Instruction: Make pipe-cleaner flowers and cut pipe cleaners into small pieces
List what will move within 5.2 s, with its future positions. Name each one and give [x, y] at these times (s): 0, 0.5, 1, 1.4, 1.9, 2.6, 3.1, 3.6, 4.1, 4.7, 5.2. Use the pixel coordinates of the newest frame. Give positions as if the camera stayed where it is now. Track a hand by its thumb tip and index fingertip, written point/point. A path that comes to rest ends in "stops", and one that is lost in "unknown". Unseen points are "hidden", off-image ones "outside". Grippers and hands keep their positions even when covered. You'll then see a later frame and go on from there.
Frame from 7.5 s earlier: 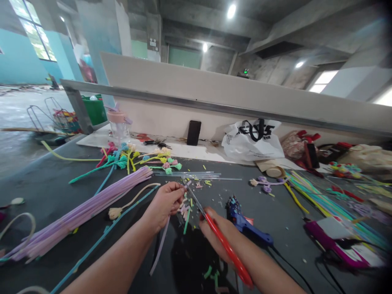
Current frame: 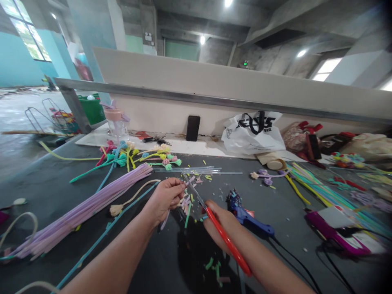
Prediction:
lilac pipe cleaner: [170, 209] [170, 208] [170, 207] [184, 183] stops

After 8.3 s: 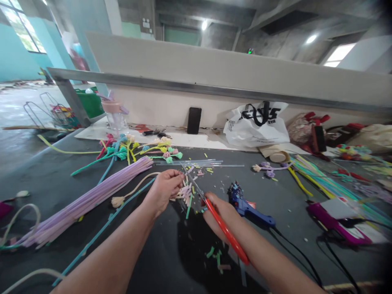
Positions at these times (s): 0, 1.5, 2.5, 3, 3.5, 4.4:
red and yellow handled scissors: [212, 207] [217, 207] [233, 168] [196, 242] [183, 231] [243, 241]
left hand: [187, 175]/[181, 180] [182, 175]/[182, 177] [166, 165]/[167, 162] [141, 150]/[143, 147] [150, 176]/[150, 161] [193, 212]/[201, 194]
right hand: [211, 213]/[203, 208] [214, 220]/[203, 212] [232, 175]/[224, 163] [200, 269]/[195, 247] [192, 246]/[183, 232] [252, 262]/[230, 234]

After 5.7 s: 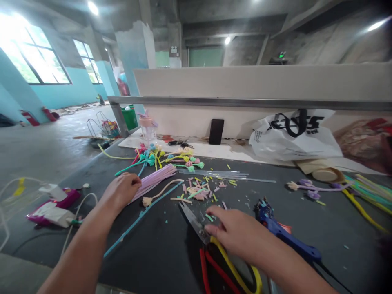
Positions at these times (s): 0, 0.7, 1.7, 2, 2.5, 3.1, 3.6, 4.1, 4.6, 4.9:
blue pipe cleaner: [141, 215] [141, 215] [155, 203] [157, 202] [216, 191] [227, 172] [184, 161] [195, 216] [202, 227] [205, 225]
lilac pipe cleaner: hidden [145, 165] [133, 179] stops
left hand: [139, 184]/[140, 186] [162, 159]/[162, 162] [152, 202]/[154, 203] [152, 203]/[153, 206] [210, 194]/[212, 195] [196, 178]/[197, 174] [181, 165]/[183, 166] [218, 203]/[218, 211] [229, 196]/[232, 210] [229, 200]/[226, 202]
right hand: [211, 227]/[209, 219] [220, 192]/[216, 195] [218, 194]/[214, 195] [220, 194]/[217, 195] [228, 191]/[220, 187] [259, 175]/[252, 177] [246, 181]/[238, 180] [223, 195]/[220, 199] [228, 196]/[228, 198] [229, 190]/[228, 192]

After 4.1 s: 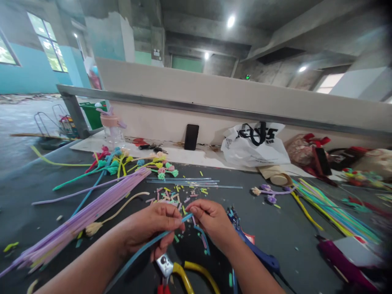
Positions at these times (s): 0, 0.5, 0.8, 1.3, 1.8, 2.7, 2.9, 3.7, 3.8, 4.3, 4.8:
blue pipe cleaner: [146, 246] [151, 256] [158, 249] [151, 247] [158, 245] [156, 248] [156, 248] [155, 249] [155, 249] [153, 252] [149, 255]
left hand: [182, 220]/[182, 229] [195, 209]/[198, 225] [195, 214]/[192, 215] [189, 210]/[182, 214] [188, 206]/[184, 213] [189, 204]/[183, 210] [188, 204]/[184, 210] [190, 207]/[186, 212] [191, 208]/[184, 216] [192, 212]/[186, 216] [193, 215]/[184, 225]
right hand: [189, 208]/[186, 213] [193, 210]/[194, 211] [197, 201]/[196, 202] [193, 206]/[186, 205] [191, 208]/[187, 212] [187, 207]/[187, 207] [187, 207]/[187, 206] [188, 205]/[191, 208] [188, 205]/[190, 206] [188, 208]/[190, 210] [190, 209]/[192, 213]

